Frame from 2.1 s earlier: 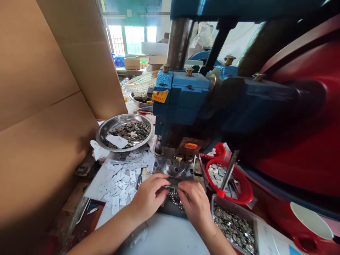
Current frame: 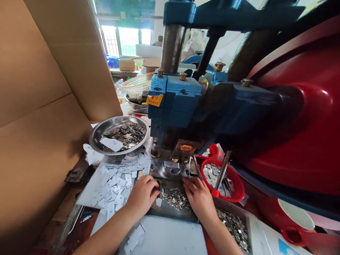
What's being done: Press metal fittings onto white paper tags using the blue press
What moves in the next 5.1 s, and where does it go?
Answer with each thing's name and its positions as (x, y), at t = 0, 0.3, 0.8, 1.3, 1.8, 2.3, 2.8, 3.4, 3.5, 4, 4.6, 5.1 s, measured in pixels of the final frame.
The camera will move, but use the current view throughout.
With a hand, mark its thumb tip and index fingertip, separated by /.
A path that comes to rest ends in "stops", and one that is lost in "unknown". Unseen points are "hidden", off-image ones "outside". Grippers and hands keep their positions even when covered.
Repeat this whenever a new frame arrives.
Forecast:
small metal fitting: hidden hidden (161, 191) (159, 184) (162, 169) (165, 160) (171, 162) (171, 162) (170, 162) hidden hidden hidden
left hand: (158, 190)/(159, 187) (157, 191)/(159, 189) (156, 189)/(162, 186) (154, 182)/(160, 180) (159, 170)/(162, 169) (162, 160)/(165, 159) (168, 161)/(170, 161) (166, 161)/(169, 160) (166, 161)/(170, 159) (148, 174)/(150, 174) (143, 198)/(143, 196) (146, 185)/(150, 182)
right hand: (186, 183)/(181, 178) (187, 184)/(183, 179) (189, 184)/(186, 179) (191, 176)/(188, 177) (173, 169)/(171, 164) (172, 169)/(171, 165) (174, 171)/(173, 164) (173, 171)/(172, 165) (173, 170)/(172, 165) (220, 194)/(207, 185) (178, 163)/(180, 165) (187, 187)/(184, 188)

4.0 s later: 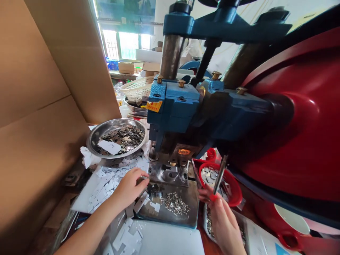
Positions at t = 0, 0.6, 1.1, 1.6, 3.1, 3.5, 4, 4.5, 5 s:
white rectangular tag: hidden hidden (148, 189) (145, 194) (172, 166) (171, 167) stops
left hand: (146, 178)/(148, 178) (141, 203)/(141, 201) (144, 190)/(149, 187) (143, 188)/(144, 182) (167, 165)/(170, 163) (169, 166)/(173, 162) (153, 187)/(155, 187) (152, 189)/(156, 187) (155, 185)/(159, 184)
right hand: (218, 199)/(205, 189) (177, 167)/(178, 169) (186, 192)/(183, 193) (176, 178)/(173, 179) (176, 167)/(177, 166) (176, 167)/(175, 166) (188, 183)/(185, 182) (186, 187)/(183, 184) (180, 173)/(177, 173)

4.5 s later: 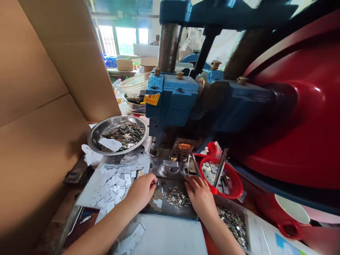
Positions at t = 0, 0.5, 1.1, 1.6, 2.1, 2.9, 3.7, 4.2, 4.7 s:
small metal fitting: hidden (159, 179) (165, 164) (166, 161) (169, 162) hidden hidden hidden hidden
left hand: (153, 184)/(158, 182) (156, 180)/(160, 179) (163, 161)/(164, 162) (164, 159)/(165, 160) (166, 159)/(167, 159) (147, 190)/(148, 192) (140, 209)/(141, 210) (146, 192)/(146, 196) (154, 191)/(156, 183)
right hand: (187, 182)/(184, 178) (181, 167)/(178, 168) (171, 170)/(169, 164) (170, 170)/(169, 164) (174, 171)/(172, 164) (213, 188)/(204, 180) (199, 165)/(199, 167) (173, 188)/(170, 191) (175, 168)/(173, 170)

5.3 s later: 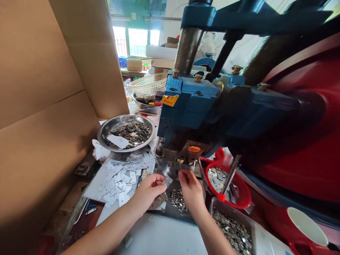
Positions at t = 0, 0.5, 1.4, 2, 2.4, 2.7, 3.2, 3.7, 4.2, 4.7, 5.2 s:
white rectangular tag: (167, 181) (171, 182) (174, 171) (176, 165) (176, 165) (176, 165) (176, 165) (176, 165) (176, 165) hidden hidden
small metal fitting: hidden hidden hidden hidden hidden hidden hidden (162, 182) (168, 165) (174, 162) (174, 161)
left hand: (168, 186)/(167, 182) (166, 178)/(169, 174) (173, 163)/(178, 157) (160, 194)/(161, 187) (159, 195)/(162, 190) (163, 194)/(163, 195) (153, 180)/(157, 176) (158, 180)/(163, 179) (166, 165)/(170, 163) (172, 160)/(174, 161) (172, 161)/(174, 161)
right hand: (178, 172)/(176, 174) (177, 180)/(174, 177) (180, 163)/(179, 159) (193, 184)/(189, 183) (195, 182)/(191, 181) (190, 183)/(188, 181) (192, 183)/(189, 181) (189, 171)/(187, 172) (177, 172)/(175, 165) stops

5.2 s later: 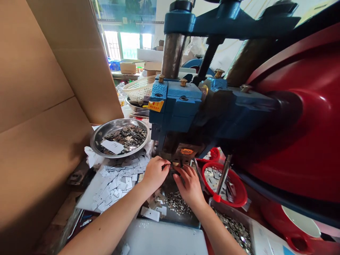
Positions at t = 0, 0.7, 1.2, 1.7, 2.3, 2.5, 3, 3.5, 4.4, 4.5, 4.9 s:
white rectangular tag: (150, 214) (150, 214) (150, 214) (153, 209) (152, 196) (152, 193) (159, 185) (167, 186) (170, 173) (171, 172) (172, 168)
left hand: (168, 164)/(170, 164) (156, 165)/(159, 162) (147, 200)/(150, 200) (152, 209)/(150, 211) (149, 190)/(152, 188) (149, 191)/(153, 187) (156, 188)/(161, 180) (161, 190)/(166, 184) (168, 166)/(172, 161) (168, 167)/(173, 160) (159, 178)/(162, 178)
right hand: (175, 174)/(174, 168) (209, 188)/(199, 184) (207, 184)/(197, 175) (207, 174)/(206, 174) (174, 191)/(171, 194) (175, 189)/(173, 193) (177, 171)/(172, 167) (173, 182)/(168, 184) (178, 166)/(175, 163) (178, 166)/(175, 163) (183, 177)/(179, 175)

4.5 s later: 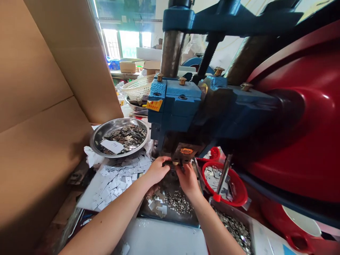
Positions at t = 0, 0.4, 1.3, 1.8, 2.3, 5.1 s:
small metal fitting: hidden hidden hidden (160, 188) (165, 172) hidden
left hand: (168, 166)/(173, 159) (159, 177)/(162, 177) (160, 207)/(166, 207) (156, 188)/(161, 185) (162, 173)/(166, 172) (139, 223)/(138, 224)
right hand: (178, 165)/(175, 162) (183, 176)/(180, 174) (190, 186)/(186, 183) (186, 178)/(184, 179) (173, 172)/(171, 166) (208, 208)/(204, 203)

